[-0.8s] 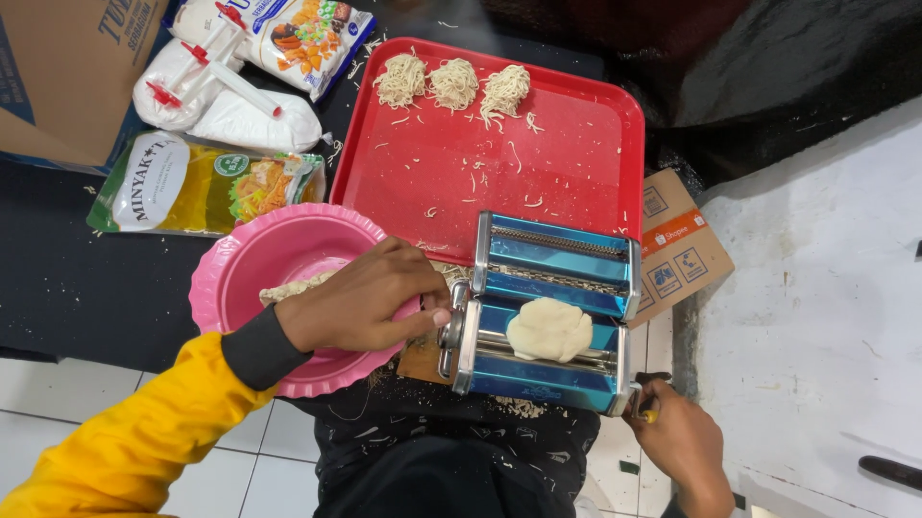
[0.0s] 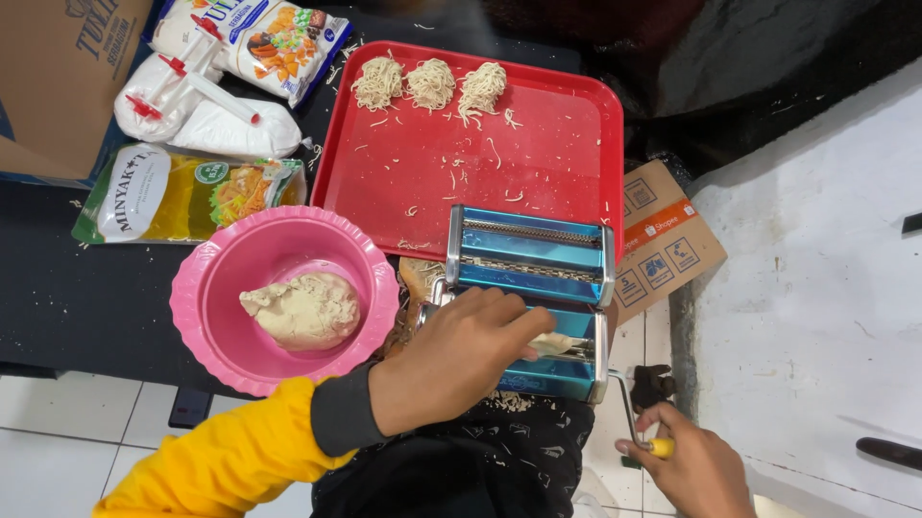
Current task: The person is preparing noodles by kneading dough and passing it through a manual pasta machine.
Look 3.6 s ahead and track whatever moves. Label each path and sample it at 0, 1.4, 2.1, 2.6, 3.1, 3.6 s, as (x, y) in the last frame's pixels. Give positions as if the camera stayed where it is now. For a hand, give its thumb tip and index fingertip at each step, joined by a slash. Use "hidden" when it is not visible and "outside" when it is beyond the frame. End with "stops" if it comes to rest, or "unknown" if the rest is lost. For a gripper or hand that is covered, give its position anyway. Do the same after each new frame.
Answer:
flattened piece of dough: (552, 344) (528, 352) (523, 356) (525, 362) (518, 364) (519, 356)
metal crank with yellow grip: (632, 419) (625, 377) (692, 375) (631, 348) (643, 436) (694, 366)
left hand: (517, 339)/(539, 335) (461, 288)/(445, 254) (463, 292)/(447, 266) (465, 288)/(447, 259) (462, 288)/(445, 258) (472, 413)/(457, 353)
right hand: (617, 442)/(648, 437) (640, 394)/(642, 392) (724, 334)/(764, 384) (624, 331)/(640, 330) (664, 470)/(674, 487) (711, 340)/(763, 378)

